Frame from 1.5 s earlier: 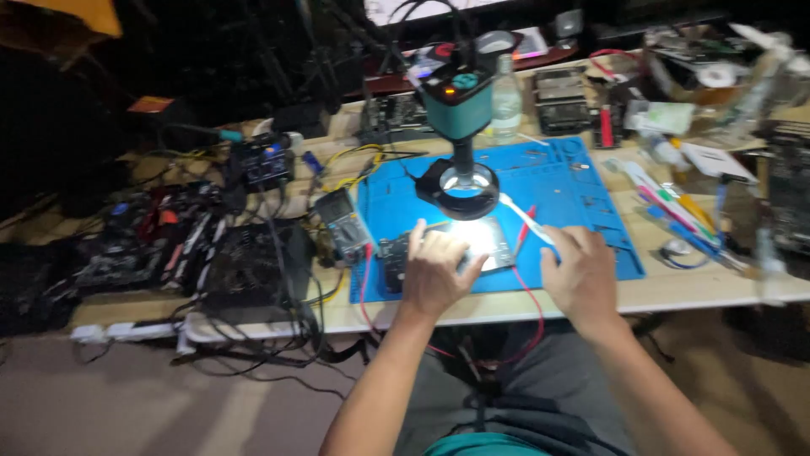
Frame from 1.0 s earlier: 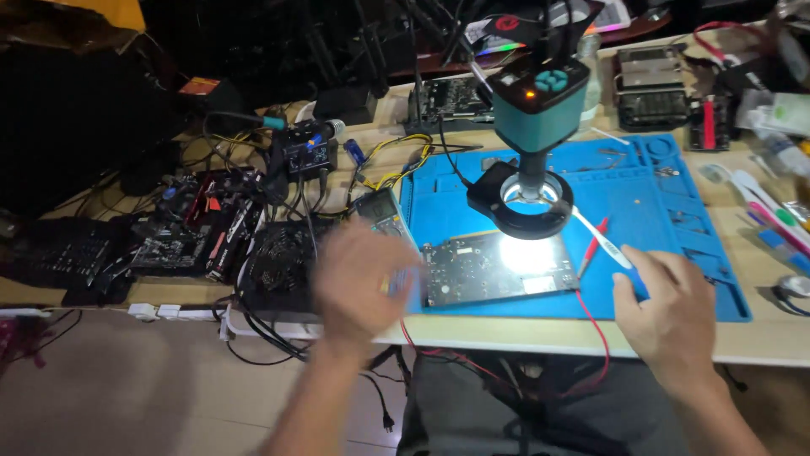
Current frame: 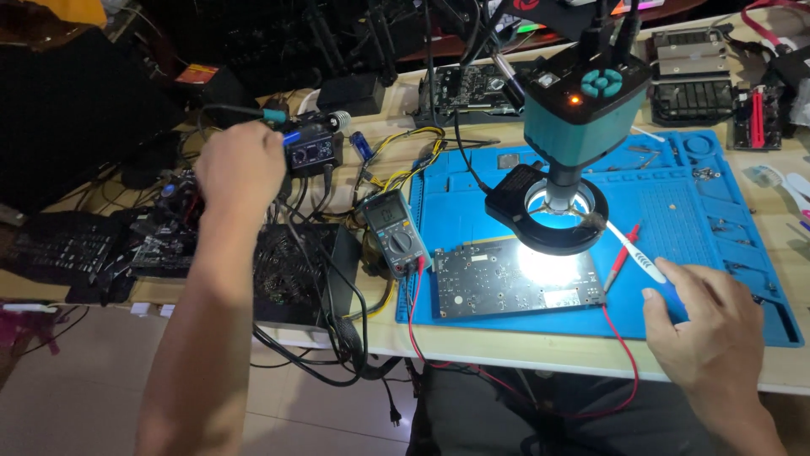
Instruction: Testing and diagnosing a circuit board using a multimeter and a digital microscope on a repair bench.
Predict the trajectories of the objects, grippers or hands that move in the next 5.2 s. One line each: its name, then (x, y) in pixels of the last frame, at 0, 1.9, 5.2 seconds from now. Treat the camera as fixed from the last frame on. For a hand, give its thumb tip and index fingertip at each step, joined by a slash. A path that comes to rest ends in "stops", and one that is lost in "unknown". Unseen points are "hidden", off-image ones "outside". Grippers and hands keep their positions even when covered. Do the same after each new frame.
blue-handled soldering iron: (301, 134) hidden (602, 428)
left hand: (272, 132)/(269, 159) (370, 418)/(371, 405) (226, 330)/(231, 326)
right hand: (654, 294)/(663, 263) outside (644, 449)/(595, 445)

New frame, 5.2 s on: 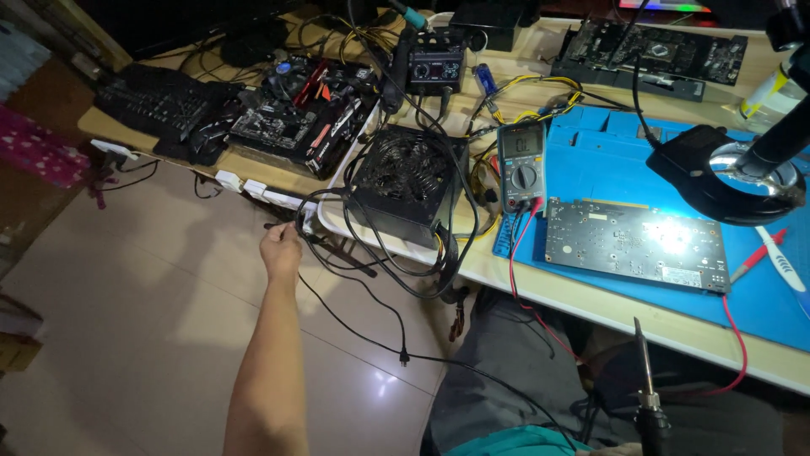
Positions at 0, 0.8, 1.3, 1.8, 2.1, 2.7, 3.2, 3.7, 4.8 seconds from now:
blue-handled soldering iron: (651, 418) (769, 451) outside outside outside outside outside outside (799, 270)
left hand: (292, 225)/(297, 223) (268, 217)/(265, 229) (388, 282)/(387, 273) (619, 296)/(616, 279) (627, 293)/(621, 278) (616, 276)/(614, 256) (601, 271)/(605, 265) stops
right hand: (700, 446)/(638, 431) outside/(690, 442) outside (802, 250)/(791, 245) outside/(786, 241) (803, 251)/(775, 248) (802, 257)/(769, 252) (795, 259)/(764, 254) (787, 256)/(757, 252)

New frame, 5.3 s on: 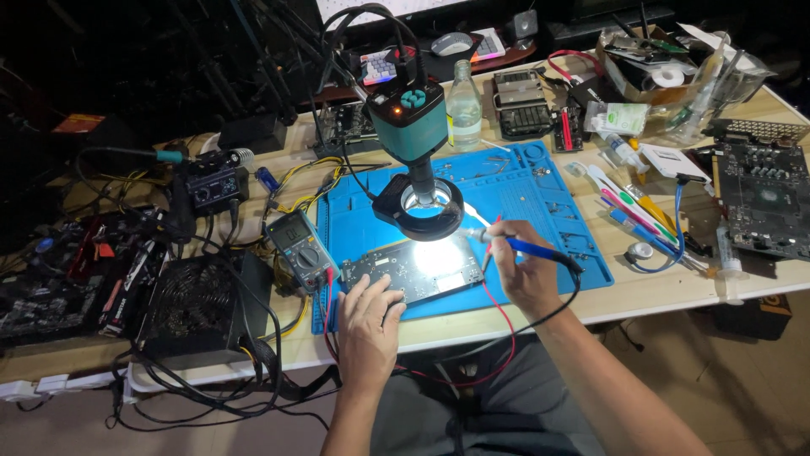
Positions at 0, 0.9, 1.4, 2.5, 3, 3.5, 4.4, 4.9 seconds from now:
blue-handled soldering iron: (513, 243) (519, 313) (451, 407) (199, 324) (174, 176) (212, 162) (210, 168) (210, 168)
white and blue toothbrush: (478, 217) (478, 217) (478, 217) (478, 217) (478, 217) (478, 217) (478, 217) (525, 223)
left hand: (400, 306)/(403, 299) (404, 318)/(405, 316) (455, 455)/(446, 415) (185, 360)/(193, 328) (157, 181)/(161, 188) (201, 161)/(191, 169) (221, 177)/(190, 144) (316, 384)/(323, 376)
right hand: (496, 240)/(490, 236) (500, 309)/(496, 289) (454, 432)/(443, 394) (556, 284)/(552, 266) (563, 286)/(555, 270) (562, 291)/(559, 275) (535, 304)/(526, 277) (537, 296)/(550, 254)

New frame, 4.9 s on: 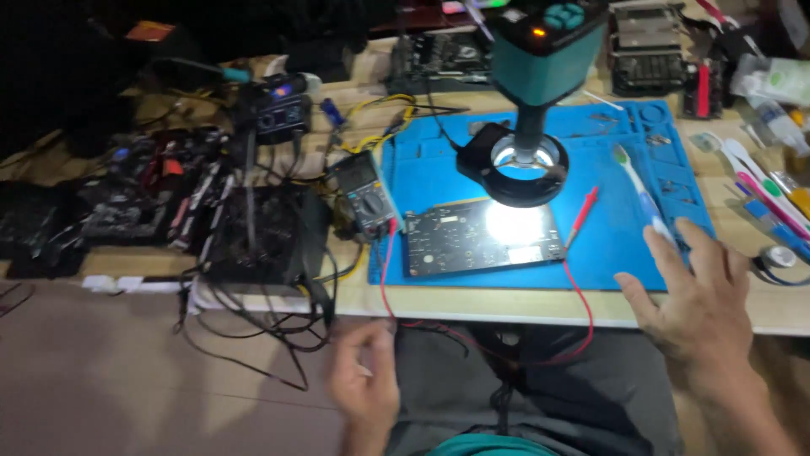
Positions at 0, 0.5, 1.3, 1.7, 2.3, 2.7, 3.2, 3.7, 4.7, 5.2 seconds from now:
red multimeter probe: (582, 217) (583, 216) hidden hidden outside (608, 428) (594, 397) (582, 372) (573, 198) (571, 201)
black multimeter probe: hidden hidden hidden hidden (605, 406) (494, 397) (494, 336) (397, 307) (380, 249) (382, 250)
left hand: (375, 334)/(382, 326) (434, 333)/(426, 316) (443, 389)/(439, 378) (459, 373)/(456, 360) (396, 417)/(405, 408) (507, 446)/(518, 379) (523, 368)/(512, 334) (410, 299)/(425, 288) (396, 241)/(391, 233) (399, 240)/(393, 229)
right hand: (625, 281)/(652, 236) (593, 247)/(570, 211) (619, 310)/(611, 308) (497, 454)/(481, 387) (592, 419)/(589, 400) outside/(525, 444) unknown

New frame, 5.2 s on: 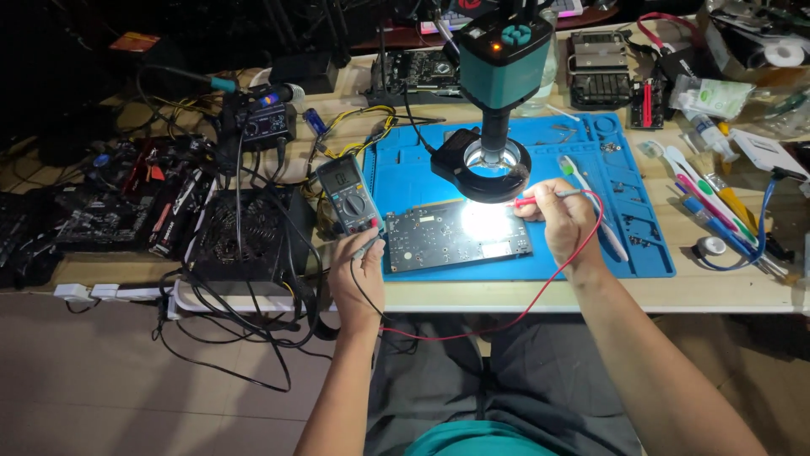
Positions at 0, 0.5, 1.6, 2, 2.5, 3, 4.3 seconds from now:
right hand: (537, 184)/(522, 193) (528, 190)/(516, 197) (514, 199)/(513, 195) (513, 200)/(515, 205) (509, 205)/(506, 207) stops

